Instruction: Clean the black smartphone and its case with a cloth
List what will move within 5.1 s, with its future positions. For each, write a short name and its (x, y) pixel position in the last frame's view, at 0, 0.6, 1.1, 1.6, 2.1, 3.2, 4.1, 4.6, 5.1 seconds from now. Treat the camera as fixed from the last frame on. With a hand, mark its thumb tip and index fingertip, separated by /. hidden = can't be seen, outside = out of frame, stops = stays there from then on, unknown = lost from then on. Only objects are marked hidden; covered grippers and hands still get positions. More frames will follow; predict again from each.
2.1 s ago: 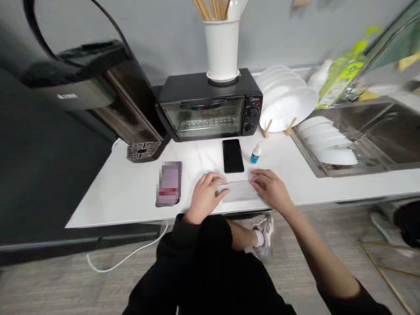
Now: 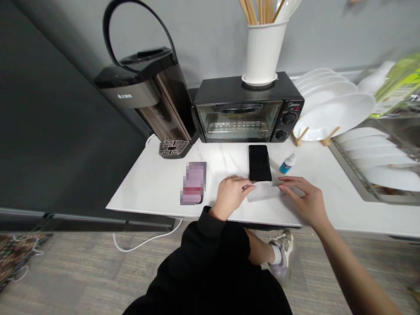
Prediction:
light gray cleaning cloth: (264, 191) (268, 203) (263, 204) (268, 202) stops
small white and blue spray bottle: (287, 164) (287, 164) (287, 164) (293, 170) (272, 294) (326, 255) (282, 193) (281, 196) (288, 192)
left hand: (255, 187)/(252, 188) (254, 226)/(259, 216) (251, 216)/(257, 197) (270, 220)/(278, 194) (269, 296)/(252, 294) (243, 270)/(232, 286) (252, 261)/(247, 270) stops
right hand: (280, 187)/(279, 187) (286, 216)/(279, 211) (263, 194)/(259, 183) (282, 170)/(281, 166) (269, 302)/(270, 292) (325, 235)/(307, 232) (282, 196)/(266, 182) (278, 198)/(266, 189) (279, 194)/(278, 194)

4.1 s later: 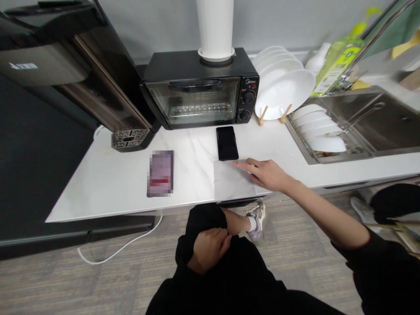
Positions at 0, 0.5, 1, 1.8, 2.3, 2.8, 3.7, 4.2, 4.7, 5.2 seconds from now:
small white and blue spray bottle: (248, 170) (247, 173) (251, 168) (245, 171) (247, 167) (291, 148) (244, 166) (247, 167) (256, 240) (268, 228)
left hand: (227, 235)/(224, 243) (228, 235)/(225, 245) (228, 235)/(225, 244) (228, 235)/(225, 244) (228, 236)/(225, 244) (229, 236)/(225, 243) (231, 236)/(226, 242) (230, 235)/(226, 243) (259, 244)/(242, 237) (261, 231)/(252, 220)
right hand: (248, 173)/(234, 163) (245, 175)/(234, 169) (242, 171)/(243, 172) (236, 170)/(246, 175) (234, 167)/(248, 174) (285, 134)/(277, 160) (234, 167)/(245, 173) (238, 166)/(248, 172) (242, 248)/(254, 238) (254, 221)/(269, 227)

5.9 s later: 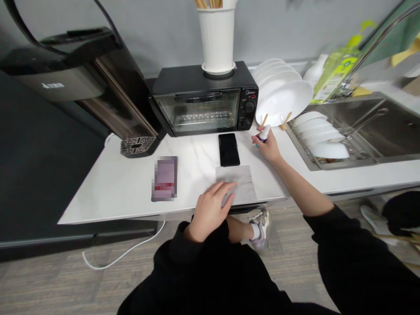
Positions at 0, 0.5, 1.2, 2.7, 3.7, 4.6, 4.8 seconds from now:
black smartphone: (228, 150) (230, 147) (224, 148) (231, 149) (231, 138) (190, 134) (199, 135)
translucent black-edged phone case: (228, 150) (230, 147) (224, 148) (231, 149) (231, 140) (225, 154) (241, 161)
left hand: (233, 195)/(237, 186) (242, 152)/(222, 137) (219, 160)/(218, 142) (228, 160)/(225, 140) (230, 153)/(218, 141) (198, 144)/(177, 121) (205, 148)/(192, 126)
right hand: (252, 137)/(257, 130) (255, 144)/(269, 126) (227, 137)/(225, 135) (241, 128)/(233, 138) (244, 126)/(237, 133) (237, 131)/(233, 129) (238, 133)/(237, 132)

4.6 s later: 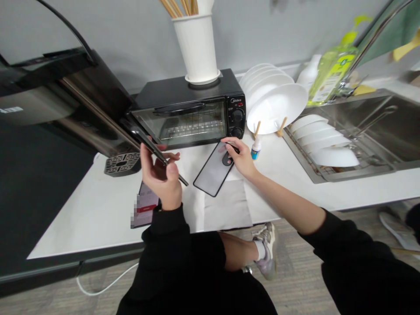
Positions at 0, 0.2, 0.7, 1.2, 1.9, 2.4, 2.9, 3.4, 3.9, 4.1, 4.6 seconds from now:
light gray cleaning cloth: (227, 205) (227, 205) (227, 205) (227, 205) (264, 182) (243, 185) (241, 194) (217, 204) (227, 186) (218, 205) (229, 182)
black smartphone: (159, 156) (179, 152) (214, 164) stops
translucent black-edged phone case: (215, 169) (232, 176) (229, 179) (220, 189) (229, 196) (228, 197) (232, 195) (236, 193) (235, 192) (238, 191) (231, 195)
left hand: (172, 165)/(149, 140) (188, 165)/(173, 142) (224, 167)/(227, 163) (219, 211)/(202, 177) (226, 214)/(213, 181) (229, 215)/(217, 180) (229, 213)/(218, 182) (223, 212)/(217, 184) (227, 213)/(220, 182) stops
right hand: (224, 143)/(222, 141) (225, 146)/(226, 143) (222, 150)/(221, 148) (235, 169)/(235, 161) (267, 183)/(266, 182) (237, 200)/(239, 180) (243, 214)/(239, 194) (210, 235)/(213, 207) (213, 215)/(230, 186) (211, 246)/(219, 209) (213, 209)/(232, 183)

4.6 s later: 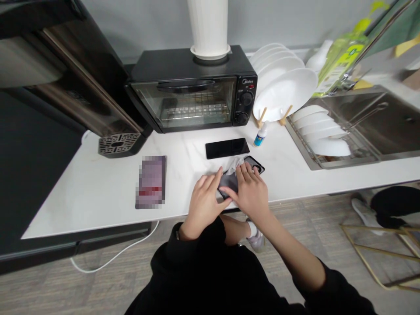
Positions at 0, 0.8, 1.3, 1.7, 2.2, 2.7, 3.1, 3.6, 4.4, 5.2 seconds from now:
light gray cleaning cloth: (235, 166) (221, 184) (251, 165) (224, 187) (234, 166) (251, 162) (223, 187) (235, 167) (223, 187) (224, 188)
translucent black-edged phone case: (235, 179) (241, 174) (239, 178) (241, 174) (233, 180) (236, 177) (239, 174) (235, 178) (243, 174) (240, 172)
right hand: (218, 191)/(235, 168) (207, 216)/(220, 185) (237, 185)/(248, 166) (224, 217)/(226, 192) (217, 192)/(232, 168) (242, 182)/(250, 164) (220, 219)/(223, 193) (220, 196)/(229, 174) (216, 221)/(221, 189) (218, 227)/(223, 193)

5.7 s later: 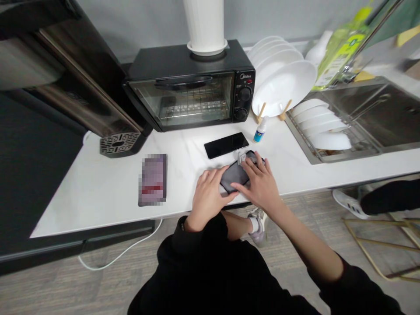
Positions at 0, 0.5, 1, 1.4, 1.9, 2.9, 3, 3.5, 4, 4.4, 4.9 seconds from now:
light gray cleaning cloth: (243, 159) (251, 160) (225, 181) (249, 156) (225, 180) (234, 173) (246, 159) (240, 155) (235, 176) (245, 155) (223, 179)
left hand: (235, 191)/(228, 167) (237, 191)/(227, 167) (230, 190)/(225, 167) (234, 189)/(225, 166) (228, 189)/(224, 165) (234, 189)/(224, 164) (235, 189)/(225, 164) (234, 189)/(225, 162) (233, 190)/(224, 163) (233, 188)/(225, 162) (231, 188)/(222, 160)
right hand: (229, 186)/(240, 163) (245, 185)/(250, 163) (223, 212)/(225, 187) (234, 178)/(248, 158) (220, 215)/(222, 186) (232, 198)/(233, 177) (236, 184)/(243, 163) (228, 179)/(236, 156) (229, 204)/(233, 180) (230, 177)/(242, 155) (223, 204)/(225, 183)

